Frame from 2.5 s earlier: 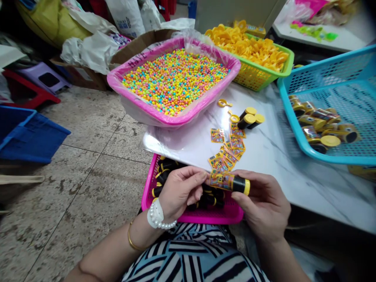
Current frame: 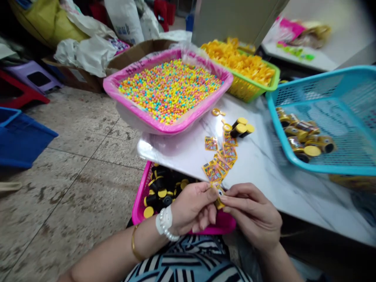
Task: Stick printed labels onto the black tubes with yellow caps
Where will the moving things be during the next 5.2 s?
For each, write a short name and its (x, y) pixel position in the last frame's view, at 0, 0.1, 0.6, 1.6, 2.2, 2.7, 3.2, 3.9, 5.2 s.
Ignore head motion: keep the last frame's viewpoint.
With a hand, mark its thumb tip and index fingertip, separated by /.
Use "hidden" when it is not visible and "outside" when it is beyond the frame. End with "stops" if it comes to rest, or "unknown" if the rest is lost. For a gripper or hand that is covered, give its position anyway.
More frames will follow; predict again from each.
black tube with yellow cap: (219, 197) (249, 179) hidden hidden hidden hidden hidden hidden hidden
yellow printed label sleeve: (219, 195) (248, 177) hidden hidden hidden hidden hidden hidden hidden
yellow printed label sleeve: hidden hidden hidden (223, 174) (207, 159) (220, 175) (229, 182) (222, 165) (212, 175)
left hand: (221, 186)/(222, 198) (225, 187)/(226, 189) (217, 181)/(215, 173) (215, 181)/(214, 182) (207, 159)/(203, 164) (211, 170)/(210, 176) (224, 185)/(219, 188) (212, 173)/(211, 176) (212, 181)/(201, 172)
right hand: (229, 205)/(228, 197) (262, 184)/(269, 174) (235, 153)/(235, 151) (226, 181)/(227, 196) (232, 162)/(236, 163) (227, 173)/(228, 192) (232, 186)/(229, 199) (230, 173)/(231, 190) (218, 181)/(218, 194)

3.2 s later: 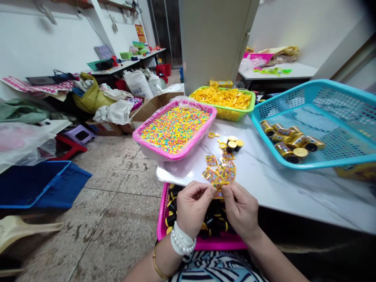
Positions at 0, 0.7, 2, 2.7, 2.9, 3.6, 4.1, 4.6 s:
black tube with yellow cap: (239, 145) (239, 145) (239, 145) (245, 148) (245, 159) (224, 186) (223, 188) (217, 190)
yellow printed label sleeve: (220, 186) (213, 176) (210, 185) (209, 191) (208, 185) (212, 186) (211, 186) (210, 189)
left hand: (214, 188)/(214, 192) (206, 181)/(208, 184) (209, 188)/(204, 184) (210, 190)/(207, 191) (209, 186)/(206, 190) (211, 182)/(210, 187) (208, 183)/(206, 188) (206, 185)/(204, 191)
right hand: (224, 190)/(225, 201) (220, 180)/(224, 192) (215, 188)/(217, 198) (242, 149)/(244, 141) (243, 163)/(246, 152) (222, 189)/(226, 182) (221, 193)/(224, 184) (216, 199)/(220, 188)

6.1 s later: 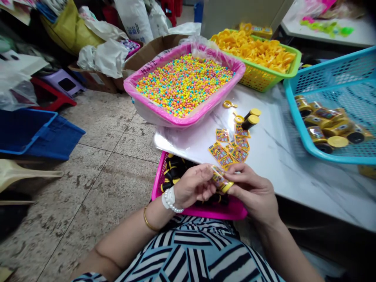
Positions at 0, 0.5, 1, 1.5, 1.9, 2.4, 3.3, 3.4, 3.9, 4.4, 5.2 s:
black tube with yellow cap: (250, 122) (250, 122) (250, 122) (250, 122) (250, 122) (251, 121) (254, 120) (265, 125) (271, 149) stops
yellow printed label sleeve: hidden hidden hidden hidden hidden hidden hidden hidden hidden (228, 163) (216, 169)
left hand: (218, 171)/(219, 177) (222, 176)/(217, 180) (219, 173)/(218, 182) (221, 175)/(221, 185) (218, 172)/(218, 182) (224, 174)/(222, 185) (215, 177)/(215, 178) (216, 169)/(216, 168) (218, 149)/(217, 149) (221, 169)/(229, 159) (216, 176)/(215, 176)
right hand: (227, 189)/(228, 177) (227, 188)/(228, 180) (224, 192)/(223, 184) (225, 193)/(224, 186) (227, 194)/(227, 185) (223, 192)/(222, 182) (251, 123)/(262, 125) (260, 127)/(272, 129) (272, 160)/(283, 162) (236, 164)/(230, 167) (220, 176)/(220, 183)

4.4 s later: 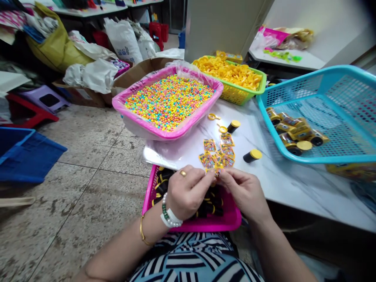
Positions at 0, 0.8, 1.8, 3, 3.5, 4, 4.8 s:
black tube with yellow cap: (253, 156) (253, 156) (253, 156) (218, 183) (207, 187) (207, 189) (211, 185)
yellow printed label sleeve: (216, 172) (205, 180) (201, 189) (205, 182) (201, 187) (206, 187) (210, 183)
left hand: (210, 179)/(216, 169) (205, 186)/(204, 187) (201, 185)/(199, 188) (203, 176)/(200, 181) (208, 191)/(208, 180) (214, 181)/(215, 184) (216, 179)/(212, 182)
right hand: (222, 173)/(218, 177) (209, 186)/(210, 193) (235, 168)/(238, 156) (221, 186)/(221, 177) (213, 197)/(213, 179) (219, 200)/(216, 187) (217, 190)/(216, 181)

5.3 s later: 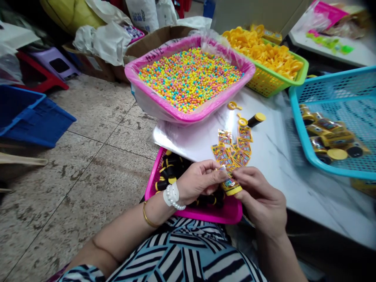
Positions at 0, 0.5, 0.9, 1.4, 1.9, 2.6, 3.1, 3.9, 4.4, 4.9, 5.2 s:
black tube with yellow cap: (230, 185) (231, 188) (227, 188) (228, 186) (227, 184) (226, 179) outside stops
yellow printed label sleeve: (228, 182) (230, 186) (226, 186) (227, 184) (225, 181) (225, 177) outside stops
yellow printed label sleeve: hidden hidden hidden hidden hidden hidden hidden hidden hidden (232, 156) (241, 166)
left hand: (230, 174)/(223, 175) (232, 174)/(226, 184) (235, 180)/(227, 188) (236, 179)/(229, 189) (233, 175)/(223, 196) (251, 173)/(226, 196) (253, 154)/(239, 143) (221, 144)/(220, 141) (220, 150)/(216, 148) (229, 152)/(227, 152) (228, 168)/(226, 171)
right hand: (233, 192)/(236, 179) (234, 199)/(238, 190) (233, 195)/(237, 184) (233, 197)/(240, 183) (232, 193)/(234, 182) (252, 192)/(254, 186) (373, 151)/outside (286, 133)/(277, 133) (299, 135)/(302, 123) (235, 158)/(228, 158) (250, 162)/(235, 169)

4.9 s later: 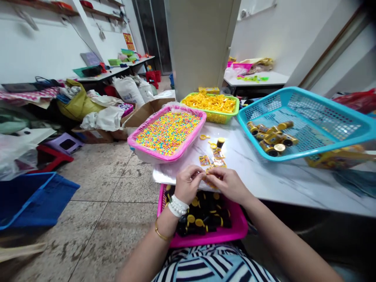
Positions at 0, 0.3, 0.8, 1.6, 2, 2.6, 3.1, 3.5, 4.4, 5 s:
black tube with yellow cap: (220, 143) (220, 143) (220, 143) (220, 143) (220, 143) (222, 143) (216, 169) (215, 171) (208, 181) (218, 197)
yellow printed label sleeve: (207, 175) (212, 180) (207, 182) (203, 181) (197, 185) (195, 178) (204, 171) (203, 173) (197, 178) (207, 194)
left hand: (203, 173)/(203, 173) (201, 183)/(203, 185) (203, 183)/(204, 183) (195, 183)/(197, 184) (195, 186)/(196, 188) (192, 176)/(193, 179) (203, 169)/(202, 172) (202, 170)/(201, 174) (205, 178)/(204, 176) (216, 195)/(219, 190)
right hand: (208, 176)/(206, 177) (214, 175)/(212, 183) (211, 182)/(209, 190) (205, 184)/(209, 197) (197, 188)/(206, 199) (224, 146)/(221, 140) (216, 172)/(214, 168) (214, 172)/(214, 170) (213, 187)/(210, 172) (224, 197)/(220, 190)

